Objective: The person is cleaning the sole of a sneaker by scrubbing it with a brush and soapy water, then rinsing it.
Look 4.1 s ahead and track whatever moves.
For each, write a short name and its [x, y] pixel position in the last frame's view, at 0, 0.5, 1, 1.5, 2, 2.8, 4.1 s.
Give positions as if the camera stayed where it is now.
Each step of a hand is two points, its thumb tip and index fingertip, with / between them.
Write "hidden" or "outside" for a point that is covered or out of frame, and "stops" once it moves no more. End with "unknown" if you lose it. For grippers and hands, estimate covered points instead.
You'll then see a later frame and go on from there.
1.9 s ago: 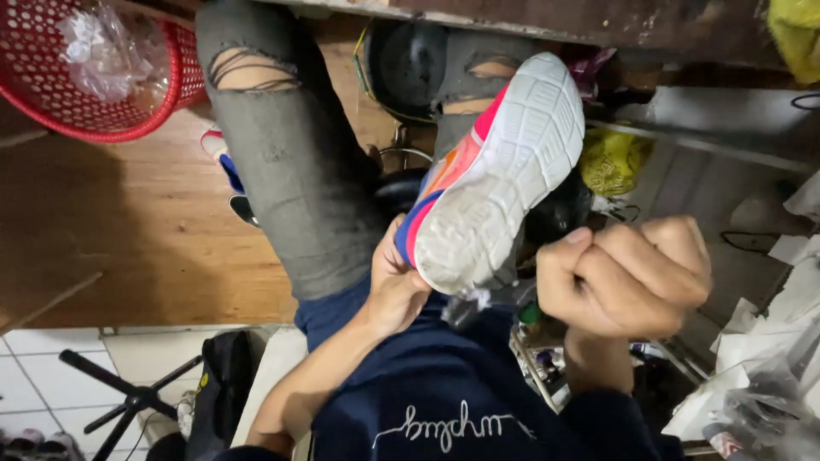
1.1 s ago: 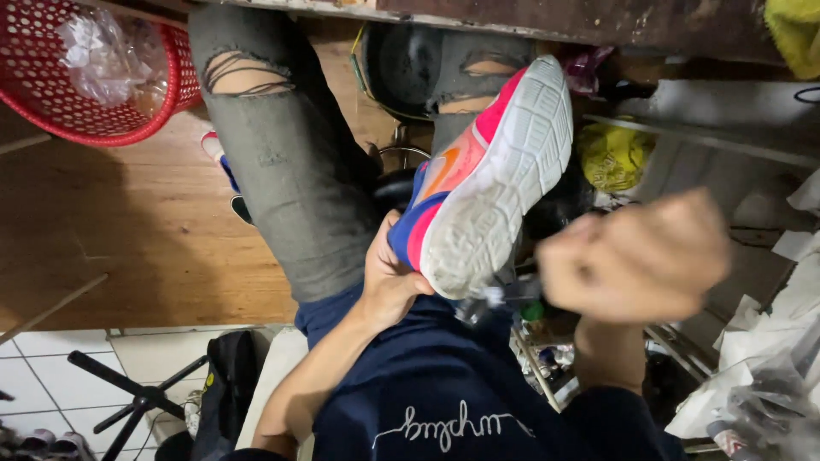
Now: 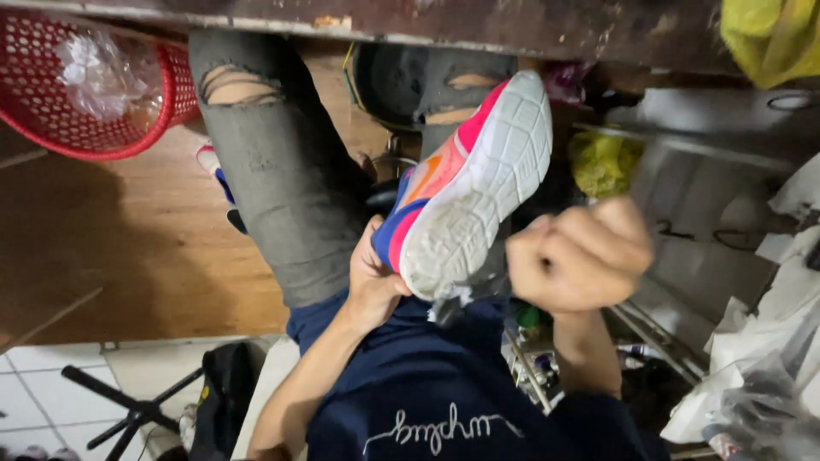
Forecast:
black scrubbing brush: [487, 287] [510, 274] [536, 231] [545, 215] [523, 248] [523, 248] [483, 273]
left hand: [408, 293]/[392, 243] [402, 285]/[395, 235] [407, 286]/[394, 235] [405, 284]/[401, 237] [403, 284]/[396, 240] [408, 283]/[399, 239] [402, 278]/[394, 235]
right hand: [558, 212]/[548, 265] [589, 200]/[580, 258] [623, 174]/[607, 226] [628, 166]/[610, 208] [613, 189]/[602, 250] [608, 194]/[597, 250] [560, 222]/[558, 267]

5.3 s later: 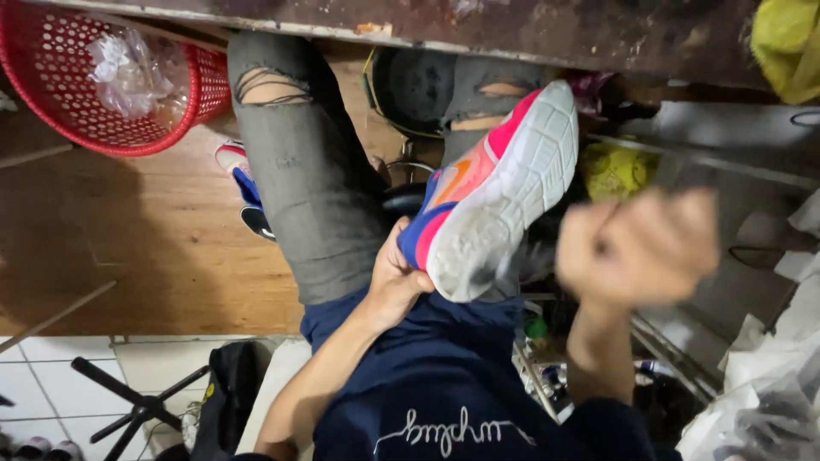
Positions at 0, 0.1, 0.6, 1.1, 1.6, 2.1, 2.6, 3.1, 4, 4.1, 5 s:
black scrubbing brush: [530, 260] [500, 296] [510, 305] [521, 286] [542, 274] [544, 256] [549, 249] [541, 248] [528, 280] [518, 283] [552, 246]
left hand: [429, 281]/[420, 241] [436, 282]/[419, 241] [440, 286]/[421, 253] [438, 281]/[417, 254] [448, 287]/[424, 250] [436, 276]/[418, 242] [440, 282]/[423, 248] [439, 284]/[422, 251] [437, 280]/[417, 256] [438, 277]/[417, 252] [419, 256]/[414, 240]
right hand: [622, 201]/[610, 256] [569, 237]/[572, 283] [586, 244]/[589, 290] [613, 218]/[603, 266] [635, 212]/[625, 266] [641, 203]/[635, 258] [641, 204]/[628, 246] [635, 191]/[628, 244] [615, 214]/[608, 270] [600, 226]/[591, 271] [634, 196]/[625, 242]

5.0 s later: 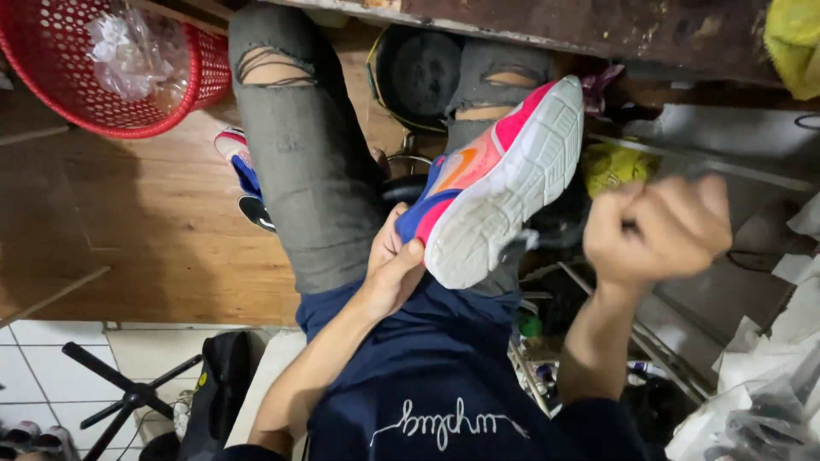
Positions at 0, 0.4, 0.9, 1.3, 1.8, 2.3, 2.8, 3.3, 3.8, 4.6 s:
black scrubbing brush: [555, 238] [524, 269] [509, 280] [530, 230] [516, 239] [494, 276] [497, 281] [526, 281] [545, 259] [534, 238]
left hand: [420, 245]/[414, 230] [407, 231]/[410, 229] [414, 230]/[414, 225] [417, 233]/[414, 230] [419, 237]/[408, 233] [423, 235]/[411, 231] [423, 238]/[409, 233] [422, 233]/[413, 233] [416, 233]/[414, 229] [428, 244]/[414, 240]
right hand: [640, 189]/[630, 236] [593, 209]/[586, 248] [580, 210]/[571, 268] [612, 178]/[604, 239] [602, 186]/[594, 241] [564, 213]/[569, 259] [559, 218]/[561, 269] [594, 228]/[583, 254] [622, 205]/[612, 250] [620, 177]/[610, 231]

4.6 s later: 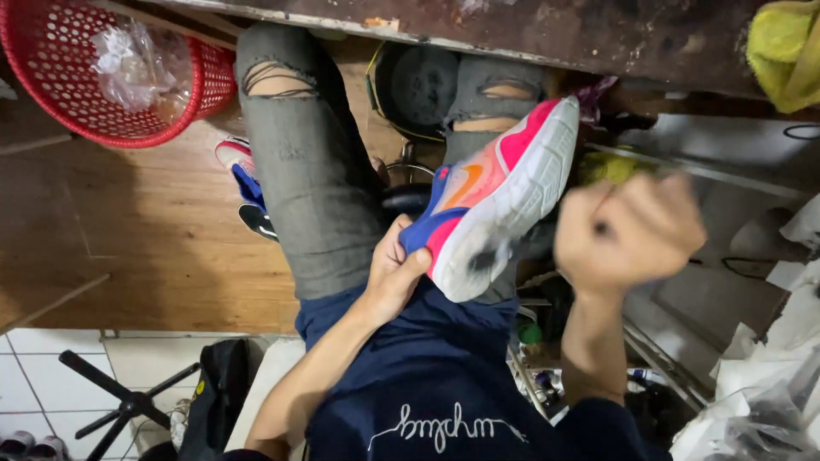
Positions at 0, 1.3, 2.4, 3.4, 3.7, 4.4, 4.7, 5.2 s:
pink and blue sneaker with white sole: [493, 196] [496, 198] [498, 204] [496, 204] [498, 206] [512, 208] stops
black scrubbing brush: [529, 247] [504, 291] [514, 275] [531, 257] [537, 261] [536, 282] [521, 288] [545, 278]
left hand: [425, 253]/[412, 249] [442, 261]/[420, 255] [442, 235]/[416, 262] [437, 226]/[413, 257] [438, 229]/[413, 258] [453, 231]/[428, 258] [454, 230]/[434, 256] [454, 229]/[437, 255]
right hand: [612, 188]/[602, 240] [571, 222]/[562, 261] [579, 206]/[570, 255] [612, 189]/[604, 254] [617, 197]/[612, 260] [610, 220]/[605, 276] [589, 231]/[576, 272] [616, 223]/[606, 274]

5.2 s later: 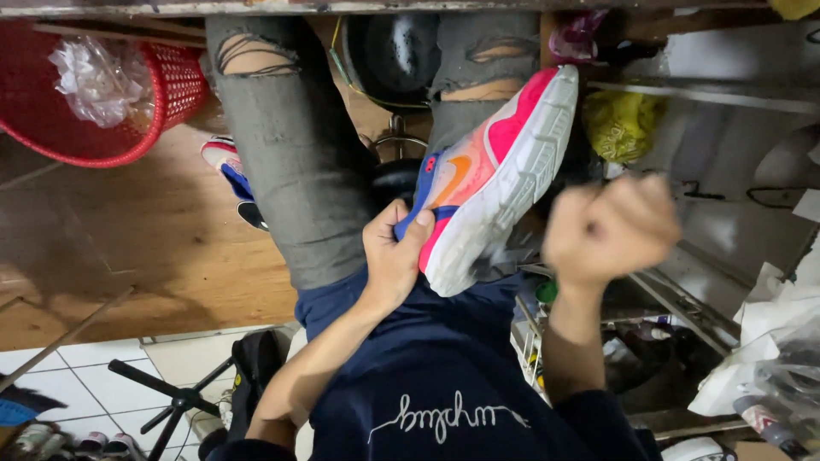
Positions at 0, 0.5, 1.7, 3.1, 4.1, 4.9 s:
black scrubbing brush: [525, 254] [543, 234] [496, 276] [540, 253] [529, 265] [501, 279]
left hand: [428, 210]/[414, 239] [437, 205]/[411, 235] [438, 203]/[419, 230] [443, 207]/[425, 237] [420, 195]/[416, 225] [423, 197]/[411, 227]
right hand: [598, 184]/[591, 242] [625, 180]/[612, 220] [576, 202]/[576, 249] [617, 206]/[607, 252] [600, 216]/[590, 261] [566, 222]/[556, 268]

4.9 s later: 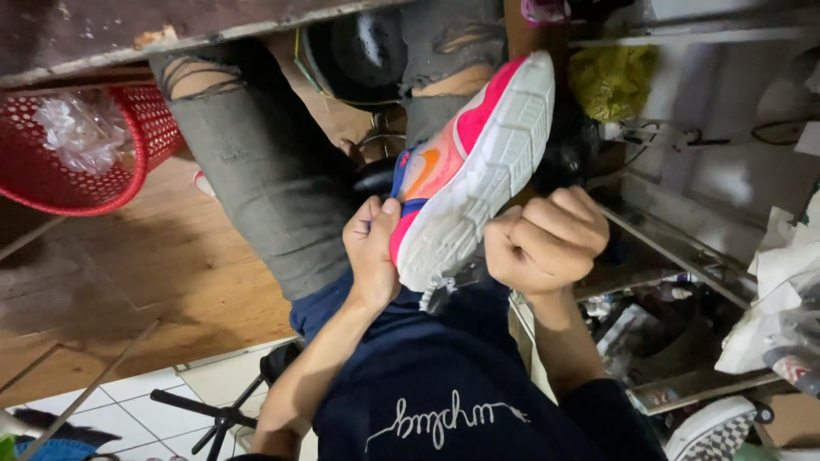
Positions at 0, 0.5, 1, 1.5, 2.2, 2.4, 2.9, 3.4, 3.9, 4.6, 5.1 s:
pink and blue sneaker with white sole: [471, 170] [467, 172] [463, 173] [462, 172] [466, 170] [467, 168] [465, 171] [465, 174] [458, 174] [451, 178] [461, 172]
black scrubbing brush: [470, 275] [482, 264] [510, 223] [504, 223] [489, 264] [528, 221] [506, 252] [464, 278] [481, 262] [475, 266] [464, 282]
left hand: [390, 199]/[384, 231] [403, 204]/[394, 238] [403, 202]/[394, 236] [399, 204]/[380, 240] [402, 199]/[393, 234] [397, 200]/[391, 233] [391, 202]/[381, 241] [394, 205]/[377, 242] [396, 205]/[376, 242] [390, 205]/[370, 241] [395, 200]/[388, 231]
right hand: [528, 206]/[525, 256] [535, 185]/[546, 244] [571, 145]/[571, 192] [559, 154]/[562, 203] [542, 199]/[544, 248] [593, 170]/[594, 215] [570, 191]/[573, 242] [515, 216]/[528, 255] [542, 193]/[552, 245] [546, 198]/[548, 246] [514, 208]/[512, 258]

